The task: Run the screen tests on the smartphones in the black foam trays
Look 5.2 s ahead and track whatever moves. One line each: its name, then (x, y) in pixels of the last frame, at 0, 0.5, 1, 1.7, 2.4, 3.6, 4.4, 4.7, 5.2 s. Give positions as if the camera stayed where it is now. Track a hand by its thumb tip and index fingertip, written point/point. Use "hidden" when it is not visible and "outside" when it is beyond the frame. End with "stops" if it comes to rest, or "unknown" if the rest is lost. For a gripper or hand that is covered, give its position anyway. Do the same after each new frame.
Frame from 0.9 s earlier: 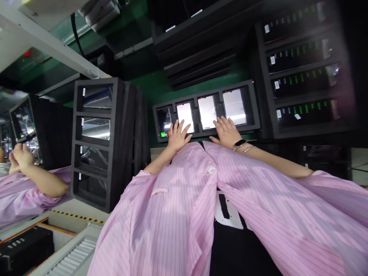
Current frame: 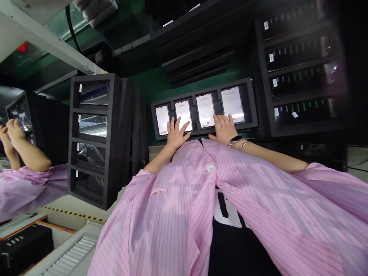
blue pen: hidden hidden hidden outside (196, 78) outside (255, 119) (260, 117) (227, 123)
left hand: (190, 133)/(188, 122) (171, 136)/(165, 127) (169, 135)/(166, 127) (164, 137)/(157, 128) (164, 123)/(158, 115) (156, 113)/(159, 125) (160, 128)/(163, 130) stops
right hand: (209, 134)/(213, 115) (210, 134)/(213, 116) (229, 126)/(236, 113) outside (187, 74)/(183, 80) (336, 67)/(331, 84) (244, 117)/(251, 117) (247, 117)/(254, 117) (216, 123)/(221, 123)

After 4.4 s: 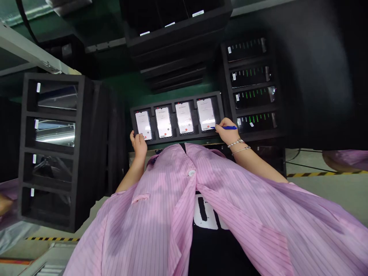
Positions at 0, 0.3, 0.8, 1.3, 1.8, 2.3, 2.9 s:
blue pen: (224, 128) (228, 127) (203, 131) (204, 131) (179, 136) (175, 137) (159, 139)
left hand: (140, 134)/(144, 137) (141, 135)/(145, 137) (142, 135)/(145, 137) (143, 134)/(146, 138) (141, 137)/(145, 139) (141, 136)/(146, 139) (142, 140)/(147, 144)
right hand: (216, 126)/(221, 127) (218, 126)/(223, 127) (193, 131)/(197, 131) (194, 130)/(198, 131) (173, 136)/(177, 137) (167, 137)/(171, 137) (154, 141)/(157, 140)

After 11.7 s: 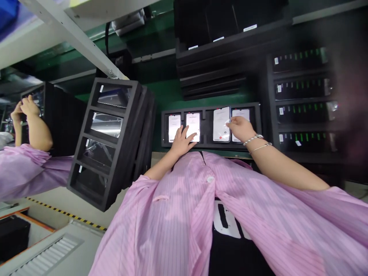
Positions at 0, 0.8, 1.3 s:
left hand: (195, 142)/(196, 134) (178, 141)/(177, 134) (178, 138)/(171, 128)
right hand: (224, 122)/(226, 119) (235, 140)/(232, 130) (246, 139)/(244, 130)

